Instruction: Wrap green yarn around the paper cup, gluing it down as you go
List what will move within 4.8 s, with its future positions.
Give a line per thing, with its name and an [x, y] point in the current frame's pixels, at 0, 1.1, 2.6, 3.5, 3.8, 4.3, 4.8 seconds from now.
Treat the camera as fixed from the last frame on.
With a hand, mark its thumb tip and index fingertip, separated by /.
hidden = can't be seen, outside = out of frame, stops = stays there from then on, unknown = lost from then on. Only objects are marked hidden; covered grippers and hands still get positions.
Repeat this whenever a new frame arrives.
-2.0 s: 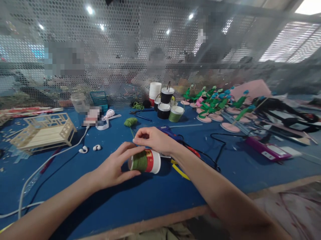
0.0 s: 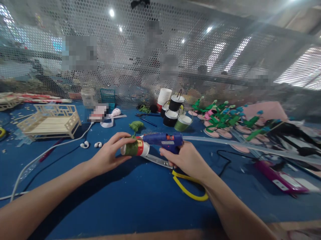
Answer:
blue hot glue gun: [167, 141] [166, 146] [167, 142] [167, 145] [167, 146] [166, 146] [174, 127]
right hand: [161, 149]/[163, 153] [161, 153]/[163, 156] [162, 151]/[171, 158] [163, 153]/[170, 160] [162, 155]/[169, 161] [161, 155]/[165, 159] [168, 132]/[169, 139]

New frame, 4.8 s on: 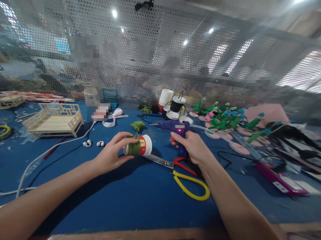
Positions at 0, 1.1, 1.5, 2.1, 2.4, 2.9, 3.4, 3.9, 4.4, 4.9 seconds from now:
red and white paper cup wrapped in green yarn: [138, 146] [148, 161] [149, 163] [150, 167] [151, 166] [152, 165] [147, 161] [148, 162] [150, 166] [145, 156]
blue hot glue gun: [176, 127] [178, 140] stops
left hand: [132, 152]/[137, 142] [136, 165]/[149, 163] [140, 170]/[148, 154] [143, 176]/[148, 157] [142, 175]/[149, 158] [140, 170]/[150, 165] [143, 164]/[143, 151] [142, 169]/[144, 153] [143, 173]/[152, 157] [139, 162]/[144, 147]
right hand: [169, 132]/[171, 139] [146, 134]/[144, 153] [150, 135]/[153, 139] [150, 136]/[153, 138] [147, 142]/[150, 142] [146, 144]/[150, 148] [147, 144]/[152, 147] [145, 145]/[150, 149] [141, 147]/[146, 150] [176, 124]/[180, 129]

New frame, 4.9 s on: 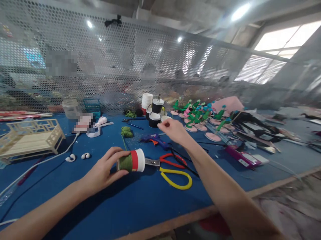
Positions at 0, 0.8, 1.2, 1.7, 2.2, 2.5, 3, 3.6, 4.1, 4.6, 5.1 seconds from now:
red and white paper cup wrapped in green yarn: [131, 161] [126, 156] [126, 156] [126, 156] [124, 154] [124, 154] [125, 155] [128, 159] [125, 155] [124, 154] [126, 156]
blue hot glue gun: [155, 140] [154, 137] [153, 143] [152, 145] [152, 148] [152, 150] [153, 149] [153, 146] [153, 148] [152, 150] [153, 145]
left hand: [126, 169]/[130, 154] [121, 164]/[125, 150] [119, 162]/[126, 152] [119, 162]/[124, 150] [121, 161]/[122, 147] [121, 161]/[122, 146] [121, 163]/[125, 150] [121, 165]/[129, 158] [122, 162]/[123, 148] [122, 160]/[121, 147] [122, 163]/[124, 149]
right hand: [157, 127]/[161, 130] [151, 146]/[152, 148] [150, 153]/[153, 154] [149, 154]/[156, 158] [149, 155]/[152, 158] [150, 157]/[157, 163] [150, 156]/[155, 159] [151, 154]/[154, 158] [150, 155]/[154, 159] [150, 157]/[150, 159] [149, 155]/[154, 158]

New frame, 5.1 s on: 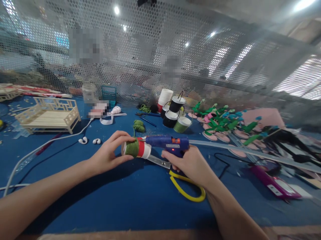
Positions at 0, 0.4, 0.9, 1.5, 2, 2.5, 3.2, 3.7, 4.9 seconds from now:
red and white paper cup wrapped in green yarn: [137, 149] [137, 150] [139, 151] [140, 156] [143, 159] [146, 164] [147, 164] [144, 161] [146, 165]
blue hot glue gun: [171, 143] [172, 132] [163, 138] [177, 144] stops
left hand: [132, 155]/[136, 141] [130, 156]/[138, 147] [132, 158]/[138, 149] [133, 162]/[141, 154] [137, 167]/[141, 149] [138, 172]/[144, 155] [136, 170]/[147, 164] [141, 168]/[140, 146] [139, 175]/[145, 156]
right hand: [162, 153]/[166, 157] [166, 139]/[170, 139] [168, 137]/[169, 142] [133, 137]/[137, 140] [151, 128]/[154, 134] [145, 133]/[148, 140] [141, 141]/[146, 148] [142, 141]/[149, 147] [141, 142]/[146, 147]

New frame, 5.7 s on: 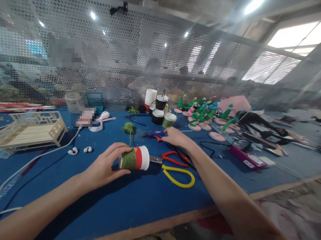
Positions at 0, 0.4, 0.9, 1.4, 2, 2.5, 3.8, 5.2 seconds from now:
red and white paper cup wrapped in green yarn: [134, 159] [131, 155] [128, 152] [128, 153] [128, 153] [126, 150] [130, 154] [127, 150]
blue hot glue gun: [160, 135] [157, 129] [159, 138] [157, 141] [157, 142] [157, 146] [159, 142] [160, 147]
left hand: [128, 168]/[131, 150] [124, 162]/[129, 149] [120, 159]/[126, 147] [121, 159]/[127, 147] [121, 159]/[126, 146] [122, 158]/[123, 143] [123, 160]/[129, 151] [123, 159]/[124, 143]
right hand: [162, 137]/[166, 137] [161, 137]/[160, 132] [153, 148]/[157, 151] [152, 150]/[156, 151] [153, 150]/[153, 152] [154, 153]/[160, 157] [155, 150]/[159, 155] [156, 155]/[157, 156]

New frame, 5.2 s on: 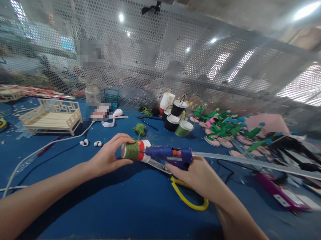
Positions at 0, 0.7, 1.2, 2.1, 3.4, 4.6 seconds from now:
red and white paper cup wrapped in green yarn: [136, 151] [139, 155] [137, 151] [142, 159] [147, 172] [145, 167]
blue hot glue gun: [173, 155] [172, 150] [173, 151] [170, 138] hidden [177, 146]
left hand: [132, 159]/[135, 143] [131, 161]/[138, 150] [131, 158]/[137, 146] [134, 165]/[142, 155] [139, 182]/[146, 162] [142, 174]/[141, 153]
right hand: [168, 162]/[168, 164] [165, 157]/[174, 164] [167, 159]/[172, 164] [169, 140]/[172, 148] [150, 140]/[152, 145] [146, 148]/[151, 154]

